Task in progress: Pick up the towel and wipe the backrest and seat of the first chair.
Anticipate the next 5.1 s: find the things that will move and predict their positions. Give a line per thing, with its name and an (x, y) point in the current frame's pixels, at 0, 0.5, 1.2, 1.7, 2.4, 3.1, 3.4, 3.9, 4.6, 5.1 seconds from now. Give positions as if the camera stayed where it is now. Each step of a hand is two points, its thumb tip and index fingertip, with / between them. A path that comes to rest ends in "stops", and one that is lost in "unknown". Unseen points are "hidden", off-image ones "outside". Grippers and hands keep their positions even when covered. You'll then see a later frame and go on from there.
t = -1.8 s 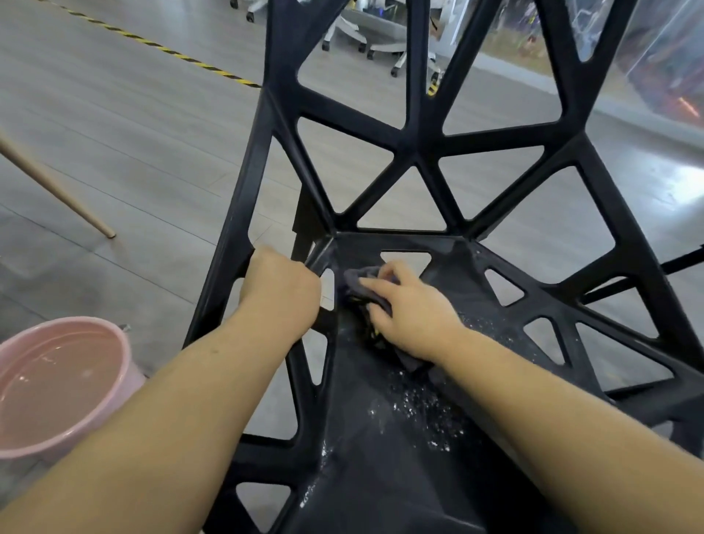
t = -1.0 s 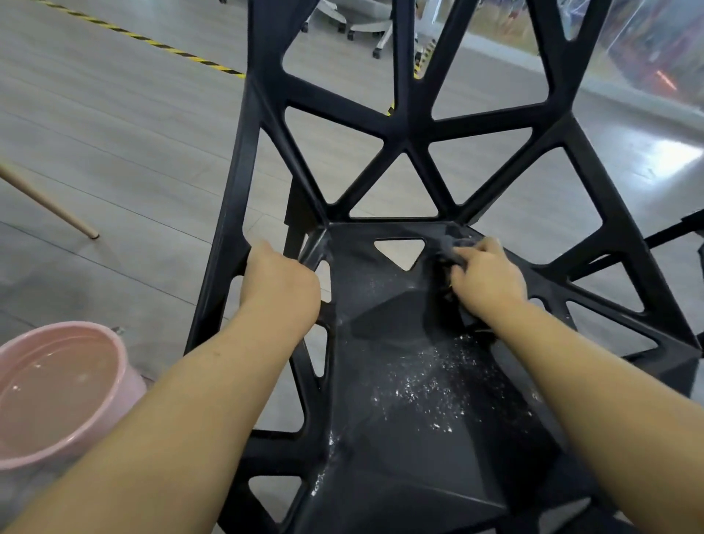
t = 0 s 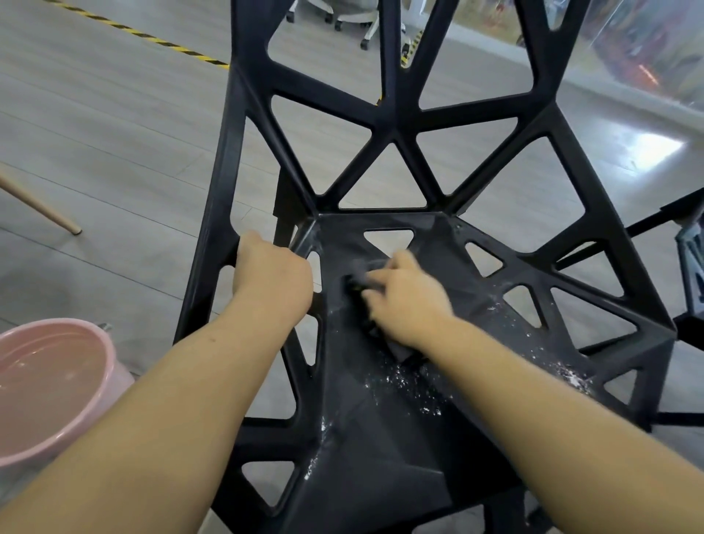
dark gray towel: (372, 292) (356, 295) (371, 305) (332, 308) (466, 314) (484, 311) (466, 275) (453, 226) (491, 257) (499, 306)
left hand: (272, 275)/(285, 290) (270, 281)/(277, 289) (270, 278)/(280, 292) (273, 280)/(280, 289) (348, 295)/(340, 281) (369, 298)/(351, 301) (382, 302)/(358, 295) (411, 295)/(385, 279) (408, 292)/(382, 277) (411, 294)/(382, 270)
right hand: (371, 283)/(366, 274) (353, 292)/(347, 278) (366, 301)/(358, 287) (346, 312)/(331, 306) (466, 310)/(457, 297) (493, 310)/(481, 297) (473, 282)/(466, 270) (459, 229)/(453, 224) (499, 254)/(489, 255) (493, 306)/(481, 291)

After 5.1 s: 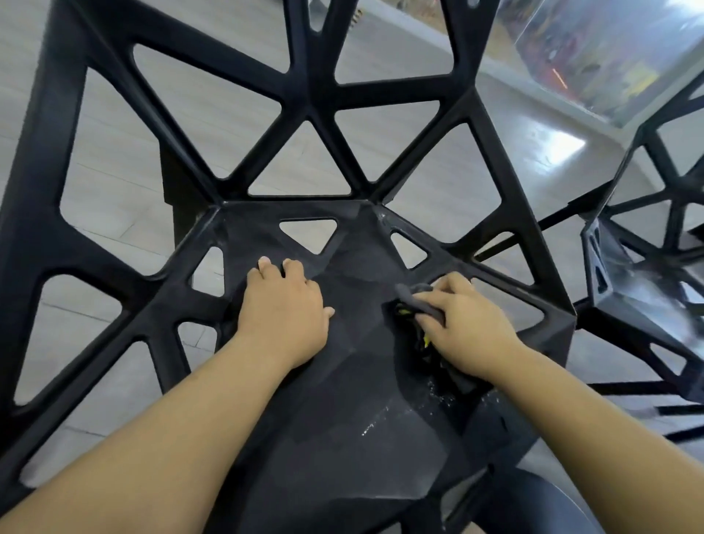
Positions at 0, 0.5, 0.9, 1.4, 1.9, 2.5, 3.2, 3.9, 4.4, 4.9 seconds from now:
dark gray towel: (422, 310) (428, 325) (456, 315) (421, 304) (386, 279) (415, 299) (458, 300) (386, 364) (296, 385) (193, 455)
left hand: (328, 302)/(297, 274) (332, 304)/(304, 288) (384, 411)/(350, 376) outside/(342, 377) (317, 456)/(312, 318) (348, 344)/(331, 311) (340, 340)/(326, 311) (302, 351)/(292, 351) (214, 385)/(216, 370) (119, 405)/(144, 377)
right hand: (416, 310)/(405, 294) (423, 331)/(414, 314) (451, 314)/(452, 297) (425, 301)/(422, 289) (386, 281)/(376, 264) (421, 299)/(407, 281) (462, 307)/(448, 282) (381, 384)/(373, 351) (297, 413)/(282, 376) (212, 474)/(185, 433)

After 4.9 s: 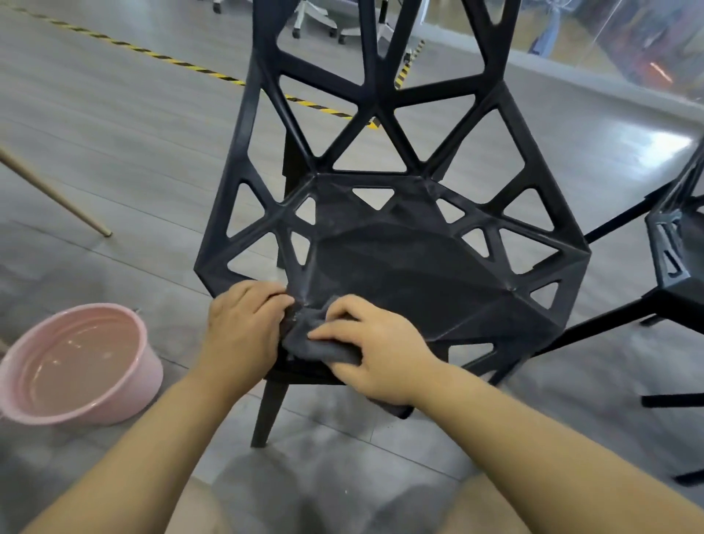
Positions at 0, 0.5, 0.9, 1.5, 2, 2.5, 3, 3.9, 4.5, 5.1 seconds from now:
dark gray towel: (319, 339) (298, 306) (301, 307) (293, 335) (381, 332) (360, 352) (427, 343) (474, 353) (344, 349) (443, 316)
left hand: (275, 311)/(285, 300) (240, 290)/(200, 250) (239, 290)/(201, 254) (238, 291)/(203, 254) (255, 317)/(246, 282) (306, 326)/(307, 321) (309, 328)/(308, 324) (394, 322)/(378, 316) (289, 324)/(289, 321) (338, 331)/(329, 327)
right hand: (330, 350)/(313, 328) (295, 310)/(288, 283) (298, 314)/(293, 292) (292, 334)/(283, 322) (378, 351)/(372, 323) (363, 370)/(357, 341) (421, 359)/(416, 334) (470, 361)/(477, 337) (349, 372)/(340, 339) (449, 326)/(435, 304)

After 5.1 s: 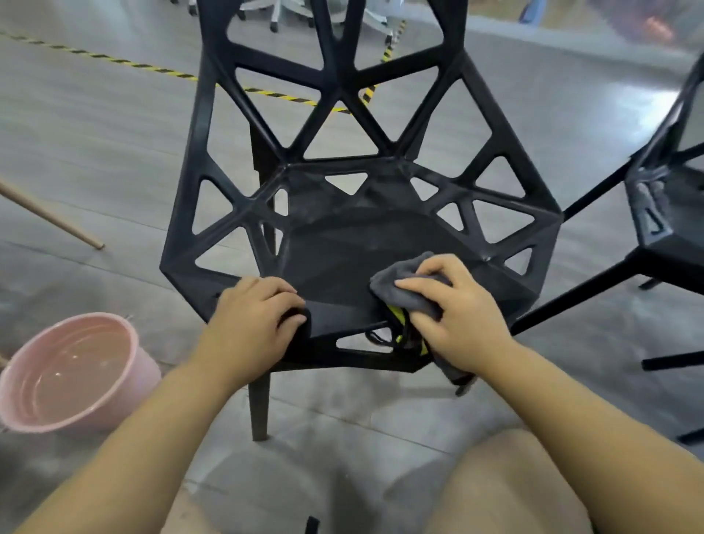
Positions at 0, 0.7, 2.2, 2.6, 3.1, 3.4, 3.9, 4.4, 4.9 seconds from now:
dark gray towel: (407, 292) (462, 276) (456, 94) (393, 182) (438, 194) (402, 249) (482, 167) (454, 113) (501, 200)
left hand: (303, 315)/(298, 313) (330, 359)/(373, 313) (362, 265)/(343, 272) (362, 266)/(343, 273) (363, 261)/(354, 247) (363, 260)/(354, 249) (362, 260)/(353, 259) (377, 259)/(359, 247) (378, 259)/(360, 247)
right hand: (411, 301)/(399, 281) (464, 271)/(455, 259) (459, 114)/(463, 76) (394, 194)/(388, 188) (445, 206)/(442, 192) (411, 257)/(403, 239) (494, 187)/(490, 163) (457, 112)/(450, 94) (511, 221)/(501, 192)

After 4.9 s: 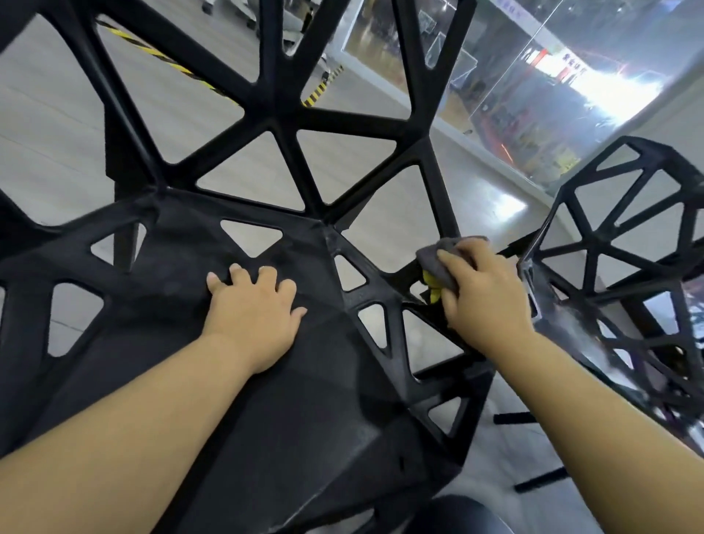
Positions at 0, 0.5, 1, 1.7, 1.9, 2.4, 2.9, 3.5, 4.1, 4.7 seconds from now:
dark gray towel: (442, 266) (380, 321) (439, 331) (444, 378) (475, 392) (454, 270) (473, 353) (403, 356) (437, 336) (502, 512)
left hand: (302, 304)/(280, 284) (319, 340)/(307, 306) (316, 341)/(306, 303) (315, 338)/(306, 308) (331, 350)/(311, 330) (348, 359)/(325, 334) (347, 360)/(327, 333) (312, 394)/(314, 356) (294, 404)/(295, 364) outside
right hand: (448, 290)/(443, 258) (394, 341)/(383, 325) (448, 365)/(435, 342) (460, 388)/(448, 355) (483, 402)/(480, 369) (462, 284)/(452, 261) (478, 366)/(470, 340) (408, 374)/(400, 349) (449, 348)/(442, 318) (523, 501)/(483, 465)

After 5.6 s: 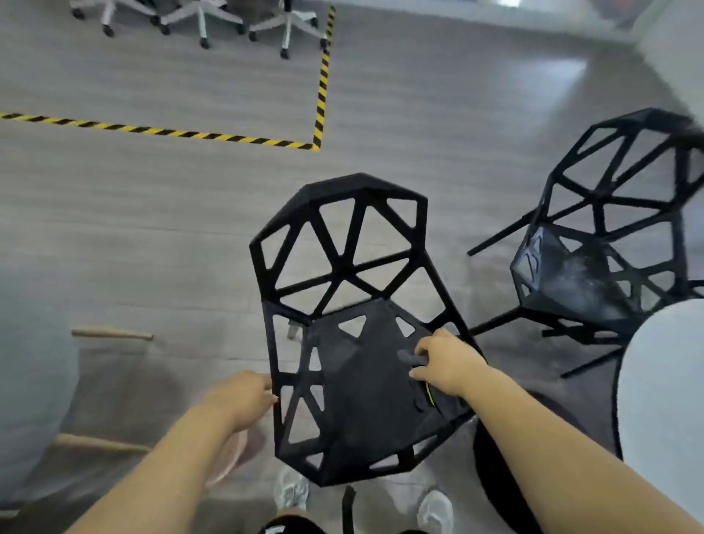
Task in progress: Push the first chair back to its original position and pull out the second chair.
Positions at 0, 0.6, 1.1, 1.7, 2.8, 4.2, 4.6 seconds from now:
dark gray towel: (420, 369) (428, 370) (417, 282) (407, 301) (389, 299) (269, 464) (306, 448)
black geometric lattice chair: (355, 339) (354, 340) (357, 317) (364, 304) (409, 333) (379, 381) (382, 390)
left hand: (274, 388)/(273, 388) (280, 332)/(276, 329) (315, 216)/(317, 217) (303, 218)/(317, 193) (372, 215)/(394, 220) (319, 308)/(331, 317) (333, 299)/(347, 303)
right hand: (410, 369)/(415, 358) (417, 367)/(425, 356) (405, 273)/(420, 267) (398, 291)/(414, 286) (376, 285)/(394, 291) (282, 406)/(308, 386) (325, 413)/(340, 397)

